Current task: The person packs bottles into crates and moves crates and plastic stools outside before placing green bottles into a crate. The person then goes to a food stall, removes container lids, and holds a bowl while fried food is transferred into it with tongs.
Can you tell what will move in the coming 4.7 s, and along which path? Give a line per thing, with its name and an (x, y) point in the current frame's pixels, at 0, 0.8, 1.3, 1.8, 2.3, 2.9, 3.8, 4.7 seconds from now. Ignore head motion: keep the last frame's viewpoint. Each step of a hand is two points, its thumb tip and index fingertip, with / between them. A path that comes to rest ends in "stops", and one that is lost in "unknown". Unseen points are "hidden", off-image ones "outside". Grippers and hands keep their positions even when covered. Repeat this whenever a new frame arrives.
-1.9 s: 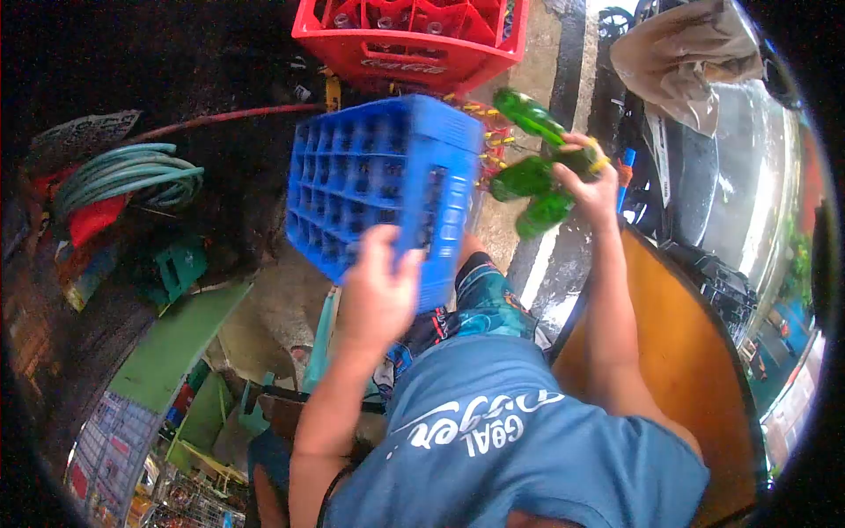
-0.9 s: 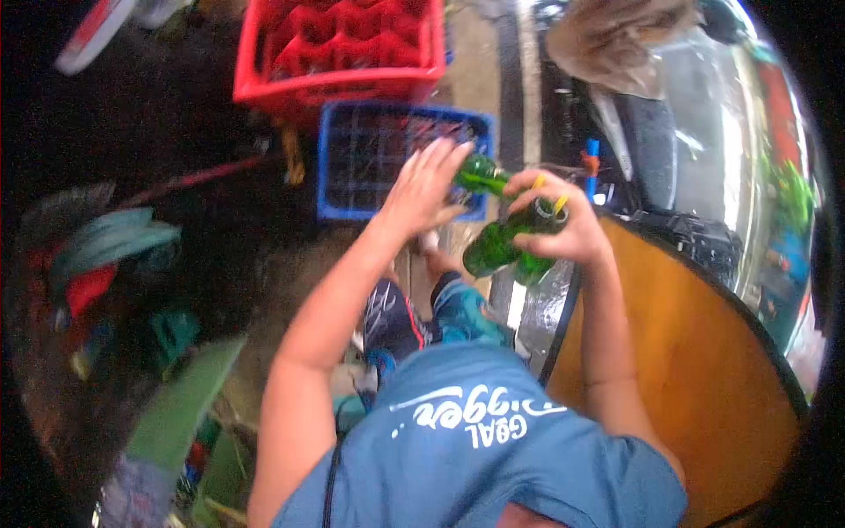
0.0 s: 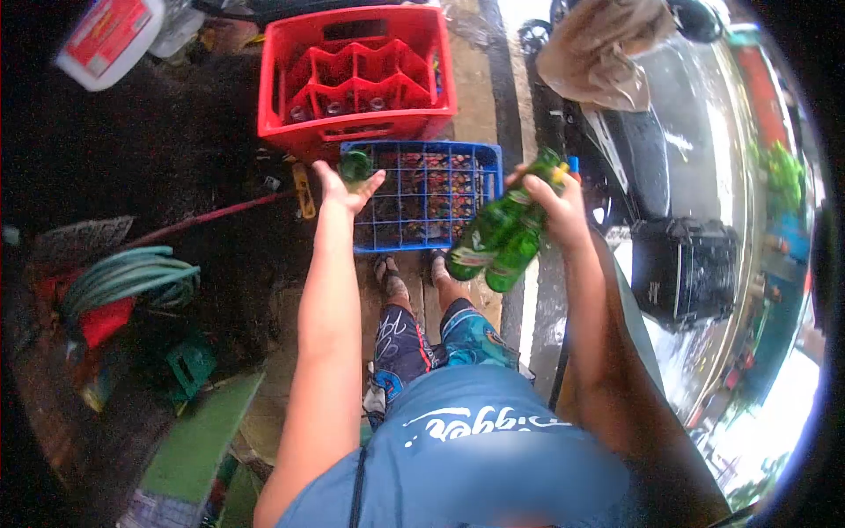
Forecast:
green glass bottle: (354, 166) (381, 146) (381, 146) (381, 146) (381, 146) hidden hidden hidden
green glass bottle: (485, 235) (386, 223) (374, 171) (374, 171) hidden hidden hidden hidden
green glass bottle: (519, 248) (460, 227) (424, 199) (421, 174) hidden hidden hidden hidden
left hand: (321, 160)/(356, 165) (377, 226)/(369, 221) (359, 204)/(363, 203) (385, 375)/(384, 367) (386, 448)/(384, 437) (381, 492)/(377, 484) (285, 493)/(290, 485) (224, 510)/(223, 510)
right hand: (528, 179)/(520, 171) (416, 191)/(422, 196) (394, 172)/(390, 188) (411, 144)/(402, 167) (411, 148)/(424, 132) (339, 332)/(343, 328) (207, 384)/(209, 376) (219, 481)/(220, 476)

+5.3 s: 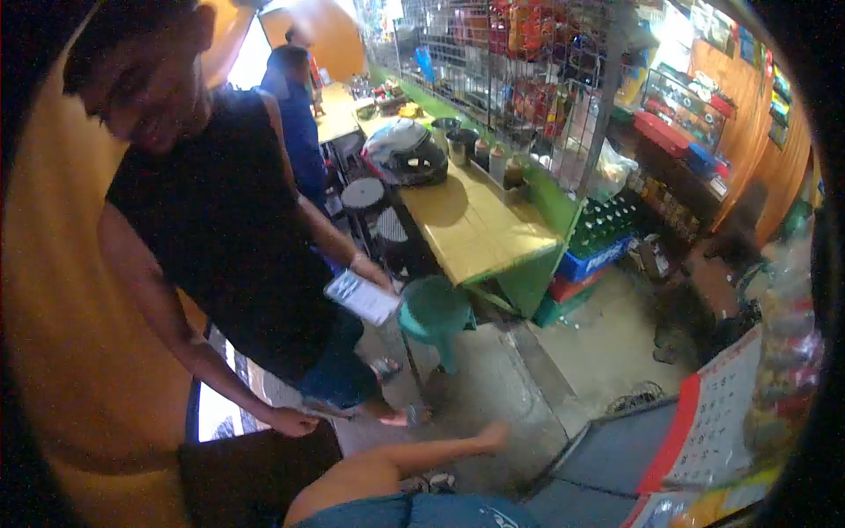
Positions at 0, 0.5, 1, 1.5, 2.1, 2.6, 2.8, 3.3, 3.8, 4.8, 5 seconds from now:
left hand: (510, 442)/(511, 427) (566, 370)/(561, 364) (583, 291)/(577, 284) (632, 264)/(625, 270) (670, 177)/(662, 179) (622, 114)/(613, 114) (606, 106)/(596, 105) (561, 89)/(553, 90) (511, 65)/(505, 64) (514, 70)/(512, 75) (519, 71)/(517, 76)
right hand: (577, 451)/(573, 452) (561, 493)/(556, 495) (587, 445)/(581, 448) (650, 352)/(647, 357) (711, 248)/(710, 253) (663, 175)/(662, 179) (632, 169)/(632, 173) (560, 117)/(558, 120) (532, 118)/(533, 122) (513, 66)/(511, 69) (515, 69)/(514, 73)

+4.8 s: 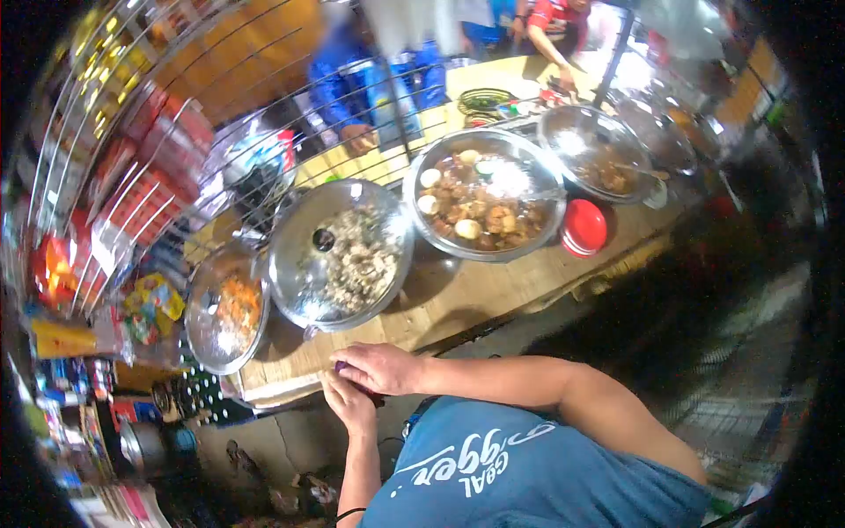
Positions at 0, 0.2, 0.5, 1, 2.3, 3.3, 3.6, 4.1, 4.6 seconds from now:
purple and green cloth pot holder: (346, 371) (367, 393) (359, 387) (301, 348) (296, 364) stops
left hand: (335, 371)/(345, 364) (352, 397)/(343, 381) (342, 399)/(340, 396) (314, 347)/(293, 336) (462, 339)/(436, 345) (537, 337)/(529, 340) (587, 315)/(579, 317) (631, 296)/(624, 297) (601, 299)/(592, 301)
right hand: (348, 377)/(341, 361) (337, 376)/(346, 373) (336, 365)/(352, 368) (510, 338)/(512, 338) (770, 165)/(749, 126) (731, 167)/(719, 170) (767, 218)/(762, 222) (780, 226)/(778, 225) (768, 206)/(765, 203)

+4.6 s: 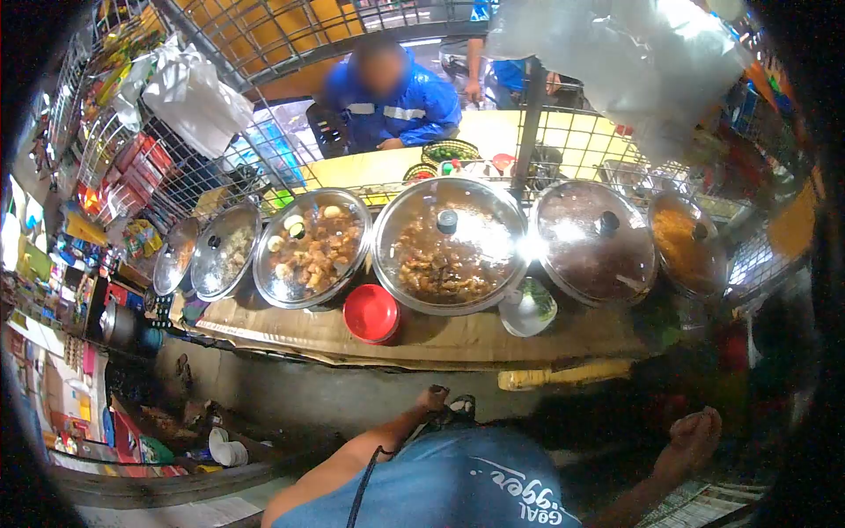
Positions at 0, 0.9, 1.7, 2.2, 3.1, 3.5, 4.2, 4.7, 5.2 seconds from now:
left hand: (450, 395)/(446, 393) (291, 312)/(273, 310) (298, 310)/(281, 308) (300, 310)/(285, 307) (299, 311)/(283, 307) (300, 309)/(285, 306) (298, 307)/(285, 304) (296, 309)/(284, 309) (295, 314)/(282, 313)
right hand: (707, 421)/(707, 411) (627, 338)/(638, 341) (622, 333)/(634, 335) (624, 335)/(635, 334) (618, 337)/(633, 336) (620, 333)/(635, 338) (619, 333)/(641, 341) (617, 333)/(640, 339) (618, 331)/(638, 335)

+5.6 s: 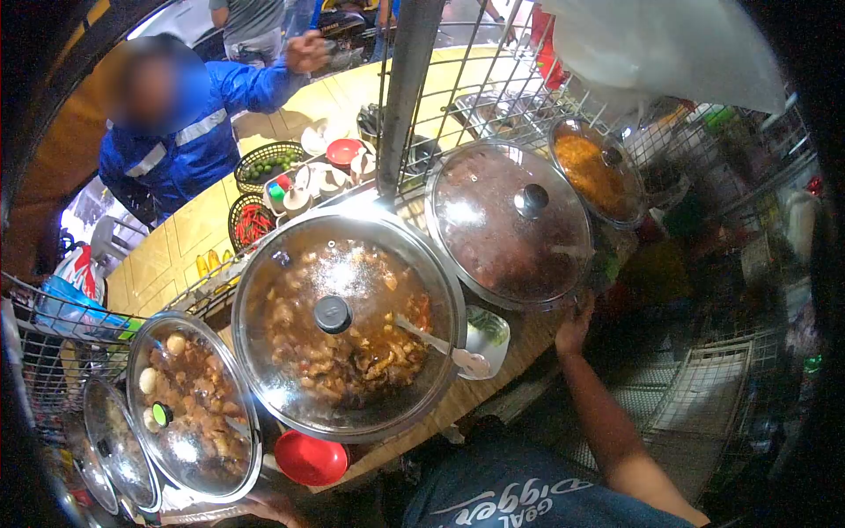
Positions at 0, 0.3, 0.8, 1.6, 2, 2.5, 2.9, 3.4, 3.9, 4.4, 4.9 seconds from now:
small white bowl with green leaf pattern: (482, 343) (482, 343) (482, 343) (491, 344) (561, 409) (635, 351) (650, 299) (676, 254) (678, 216) (659, 173) (667, 151)
right hand: (570, 300)/(589, 290) (570, 300)/(586, 291) (561, 342)/(564, 328) (521, 346)/(514, 332) (599, 398)/(589, 382) (600, 359)/(601, 352) (603, 396)/(599, 397) (634, 326)/(631, 327) (637, 244)/(633, 244) (654, 218)/(651, 220) (644, 208)/(641, 210)

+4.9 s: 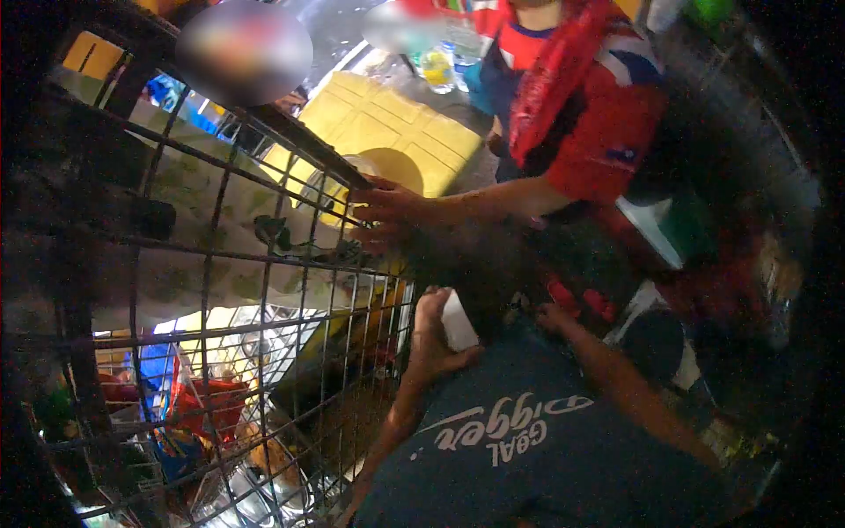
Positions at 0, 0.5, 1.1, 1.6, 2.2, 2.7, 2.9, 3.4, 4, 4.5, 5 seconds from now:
small white bowl with green leaf pattern: (457, 321) (442, 322) (452, 304) (483, 269) (422, 181) (416, 111) (422, 86) (412, 74) (351, 73) (344, 71) (349, 80)
left hand: (475, 347)/(439, 289) (469, 346)/(429, 295) (486, 326)/(439, 274) (510, 298)/(468, 237) (450, 197)/(398, 158) (442, 108)/(395, 104) (438, 73)/(409, 94) (412, 64)/(402, 81) (345, 68)/(340, 88) (346, 76)/(335, 83) (361, 77)/(343, 91)
right hand: (534, 316)/(537, 311) (535, 313)/(537, 301) (556, 308)/(561, 309) (556, 319)/(558, 314) (503, 235)/(503, 231) (523, 150)/(524, 151) (524, 108)/(525, 110) (494, 76)/(496, 78) (409, 56)/(414, 58) (332, 69)/(334, 71) (304, 82)/(306, 83)

